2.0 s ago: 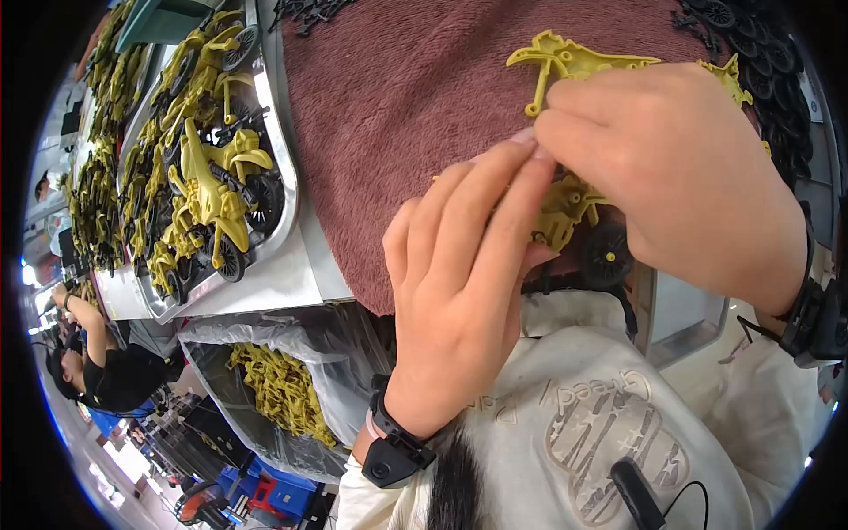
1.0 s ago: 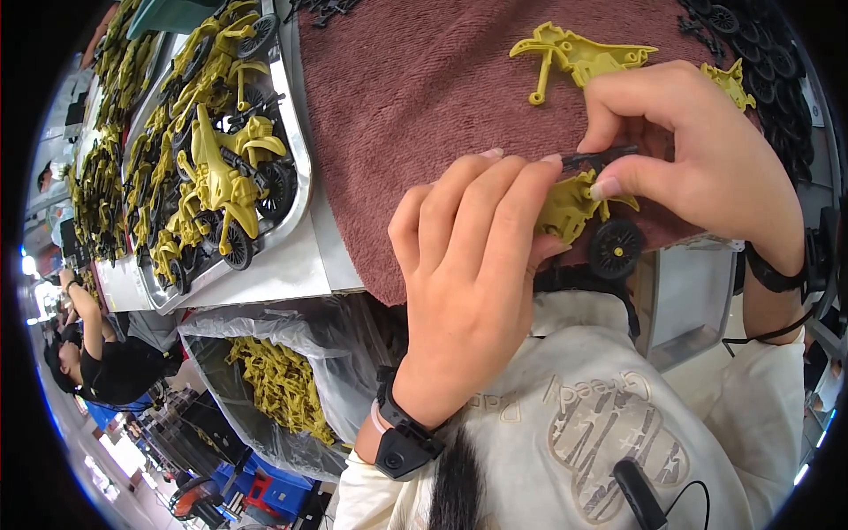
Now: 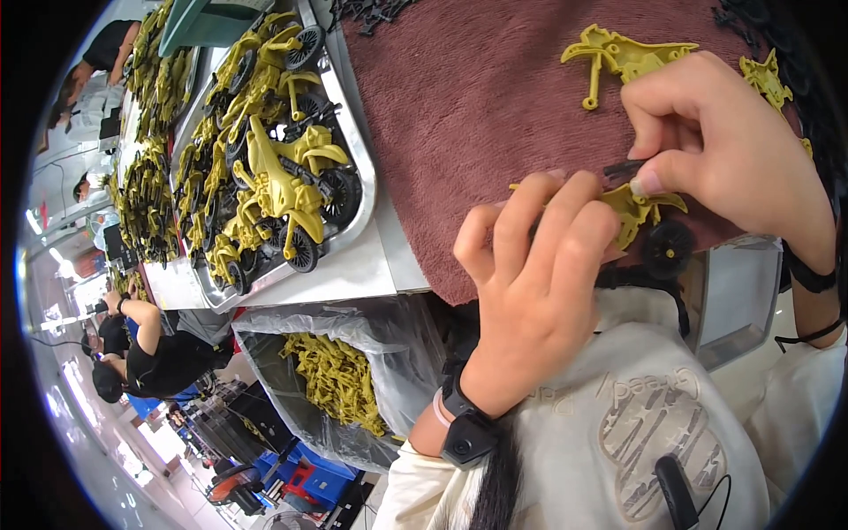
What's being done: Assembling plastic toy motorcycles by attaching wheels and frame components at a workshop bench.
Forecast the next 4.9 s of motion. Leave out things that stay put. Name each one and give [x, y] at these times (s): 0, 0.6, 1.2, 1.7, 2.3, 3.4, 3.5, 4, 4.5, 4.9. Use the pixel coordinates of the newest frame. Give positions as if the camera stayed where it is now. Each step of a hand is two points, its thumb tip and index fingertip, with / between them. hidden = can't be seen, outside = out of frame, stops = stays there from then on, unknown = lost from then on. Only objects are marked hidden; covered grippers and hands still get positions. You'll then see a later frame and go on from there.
yellow motorcycle frame half with black wheels: [628, 215] [609, 195] [651, 170] [651, 170] [589, 210] [613, 214] [600, 211] [605, 253] [629, 274] [668, 200]
yellow motorcycle frame half: [633, 56] [633, 67] [700, 166] [600, 215] [598, 195] [621, 207] [607, 225] [601, 273] [620, 291] [677, 223]
black toy handlebar: [628, 167] [623, 137] [623, 137] [623, 137] [635, 137] [649, 153] [661, 169] [686, 231] [711, 277] hidden
left hand: [604, 245]/[603, 204] [586, 216]/[584, 179] [646, 286]/[625, 170] [554, 254]/[568, 177] [564, 233]/[567, 157] [576, 242]/[586, 176] [582, 248]/[566, 176] [613, 309]/[551, 223] [608, 324]/[573, 251] [625, 348]/[586, 225]
right hand: [665, 187]/[660, 153] [665, 99]/[642, 25] [717, 204]/[719, 56] [633, 231]/[625, 132] [654, 209]/[656, 170] [651, 239]/[682, 197] [648, 244]/[713, 183] [644, 304]/[667, 182] [652, 343]/[684, 245] [687, 268]/[657, 151]

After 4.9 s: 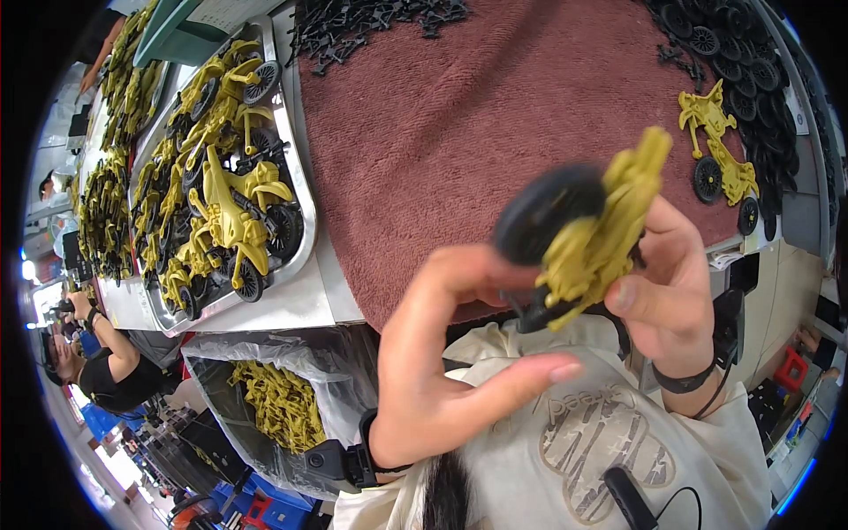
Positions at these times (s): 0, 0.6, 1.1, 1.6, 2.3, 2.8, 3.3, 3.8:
yellow motorcycle frame half with black wheels: [590, 232] [628, 296] [121, 203] [153, 169] hidden hidden hidden hidden
yellow motorcycle frame half: [603, 252] [619, 314] [148, 192] hidden hidden hidden hidden hidden
yellow motorcycle frame half with black wheels: [733, 175] [733, 175] [733, 175] [733, 175] [708, 182] [612, 196] stops
left hand: [553, 371]/[508, 259] [543, 317]/[544, 288] [116, 210]/[95, 196] [166, 177]/[144, 184] [330, 24]/outside [436, 13]/outside [383, 122]/[438, 103] [484, 304]/[506, 292]
right hand: [607, 294]/[582, 186] [563, 339]/[568, 276] [556, 343]/[570, 155] [587, 306]/[589, 244] [701, 212]/[710, 156] [684, 227]/[682, 147] [660, 55]/[667, 38] [653, 195]/[653, 176]

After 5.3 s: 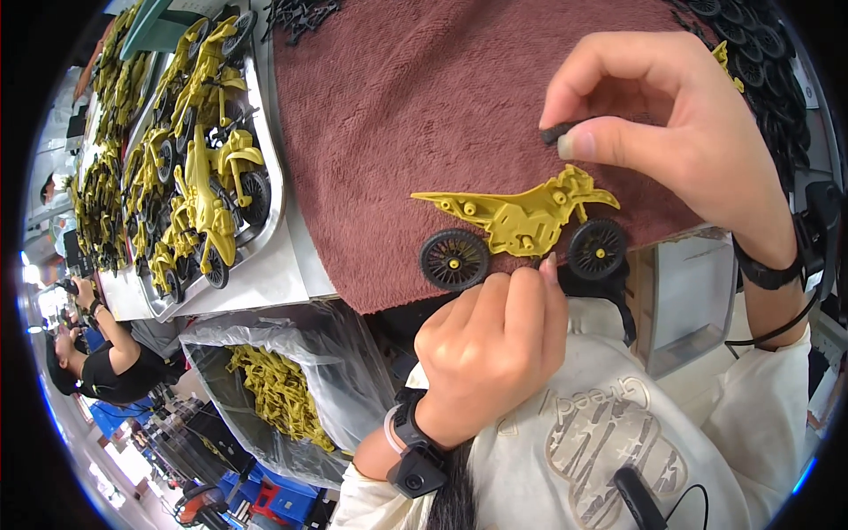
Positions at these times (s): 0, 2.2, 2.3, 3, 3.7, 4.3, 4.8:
yellow motorcycle frame half with black wheels: [522, 221] [522, 221] [522, 221] [556, 226] [532, 232] [537, 263] [535, 285]
yellow motorcycle frame half: [725, 64] [581, 231] [577, 217] [561, 205] [542, 222] [534, 276] [536, 296]
black toy handlebar: [556, 134] [550, 143] [550, 143] [548, 138] [554, 146] [602, 213] [622, 269]
left hand: [531, 266]/[519, 310] [484, 290]/[511, 200] [478, 280]/[506, 189] [487, 271]/[508, 189] [499, 277]/[496, 198] [524, 308]/[478, 235] [530, 331]/[479, 270]
right hand: [569, 144]/[565, 127] [673, 344]/[650, 229] [652, 317]/[628, 188] [616, 221]/[601, 159] [591, 224]/[607, 162] [587, 304]/[571, 191] [570, 345]/[590, 244]

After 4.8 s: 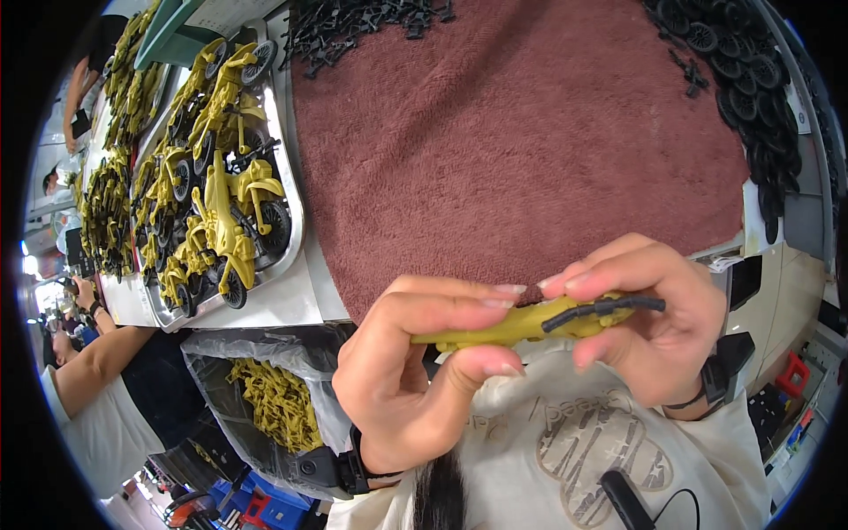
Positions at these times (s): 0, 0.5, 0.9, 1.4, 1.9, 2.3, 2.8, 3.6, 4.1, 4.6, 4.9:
yellow motorcycle frame half with black wheels: [530, 315] [601, 269] [592, 292] [598, 317] [577, 326] [561, 312] [109, 188] hidden hidden hidden hidden
yellow motorcycle frame half: [530, 329] [608, 289] [585, 313] [577, 335] [584, 338] [579, 324] [104, 186] hidden hidden hidden hidden
small black footpeg piece: hidden hidden [518, 323] [516, 345] hidden hidden hidden hidden hidden hidden hidden
left hand: [525, 357]/[483, 305] [546, 338]/[504, 262] [554, 336]/[527, 285] [526, 323]/[527, 300] [515, 329]/[537, 293] [547, 338]/[541, 276] [86, 196]/[78, 193] outside outside outside [186, 10]/[173, 18]
right hand: [558, 369]/[578, 283] [582, 317]/[588, 205] [568, 335]/[568, 260] [545, 380]/[571, 289] [564, 378]/[586, 298] [564, 389]/[581, 255] [625, 262]/[631, 193] [642, 230]/[648, 205] [632, 221]/[635, 201] [612, 260]/[610, 246] [597, 277]/[596, 265]

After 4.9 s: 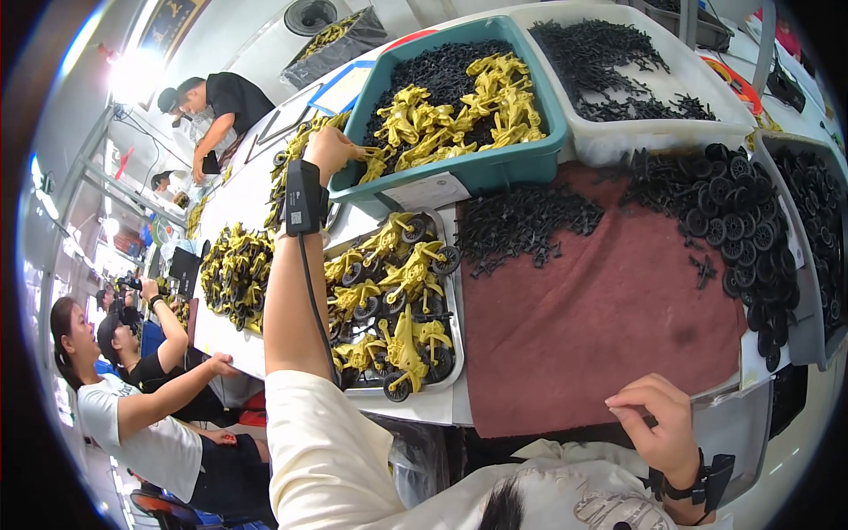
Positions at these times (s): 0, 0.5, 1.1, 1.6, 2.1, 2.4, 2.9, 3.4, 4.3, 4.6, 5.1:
yellow motorcycle frame half: hidden [503, 239] [557, 364] [578, 353] [580, 366] [552, 376] [545, 404] [502, 328] [539, 331] [537, 336] [525, 366]
yellow motorcycle frame half: hidden [508, 262] [570, 365] [585, 358] [596, 367] [629, 349] [640, 348] [566, 375] [538, 388] [542, 384] [533, 401]
left hand: [355, 153]/[342, 153] [443, 279]/[455, 243] [569, 404]/[561, 365] [570, 388]/[582, 357] [571, 386]/[593, 364] [539, 369]/[538, 361] [519, 418]/[538, 385] [503, 358]/[488, 318] [530, 384]/[543, 330] [555, 395]/[545, 333] [541, 412]/[552, 354]
right hand: [618, 411]/[616, 403] [610, 402]/[629, 311] [587, 383]/[576, 353] [573, 399]/[592, 366] [598, 389]/[611, 370] [659, 335]/[660, 331] [672, 335]/[670, 324] [606, 374]/[602, 358] [567, 415]/[567, 397] [574, 416]/[572, 405] [577, 415]/[571, 407]

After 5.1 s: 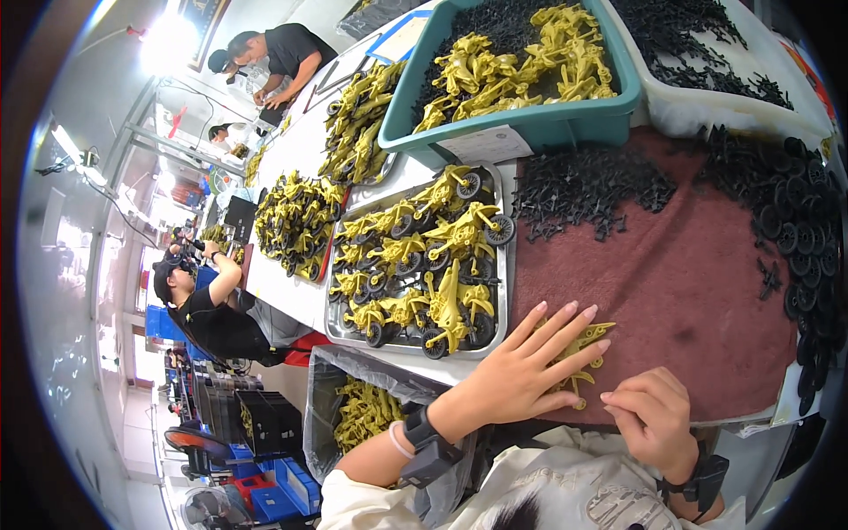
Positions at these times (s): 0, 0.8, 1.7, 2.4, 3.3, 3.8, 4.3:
yellow motorcycle frame half: [572, 384] [549, 374] stops
yellow motorcycle frame half: hidden hidden [618, 450] [566, 475] [626, 328] [633, 345] [620, 343]
yellow motorcycle frame half: hidden hidden [632, 449] [620, 480] [651, 384] [624, 386] [618, 389]
left hand: [579, 397]/[603, 337] [459, 121]/[430, 100] [621, 514]/[626, 438] [533, 515]/[612, 454] [614, 345]/[616, 319] [608, 351]/[639, 321] [608, 389]/[605, 310]
right hand: [612, 409]/[609, 399] [614, 402]/[613, 392] [613, 478]/[626, 466] [630, 500]/[639, 485] [681, 385]/[690, 383] [646, 406]/[660, 392] [620, 419]/[634, 377]

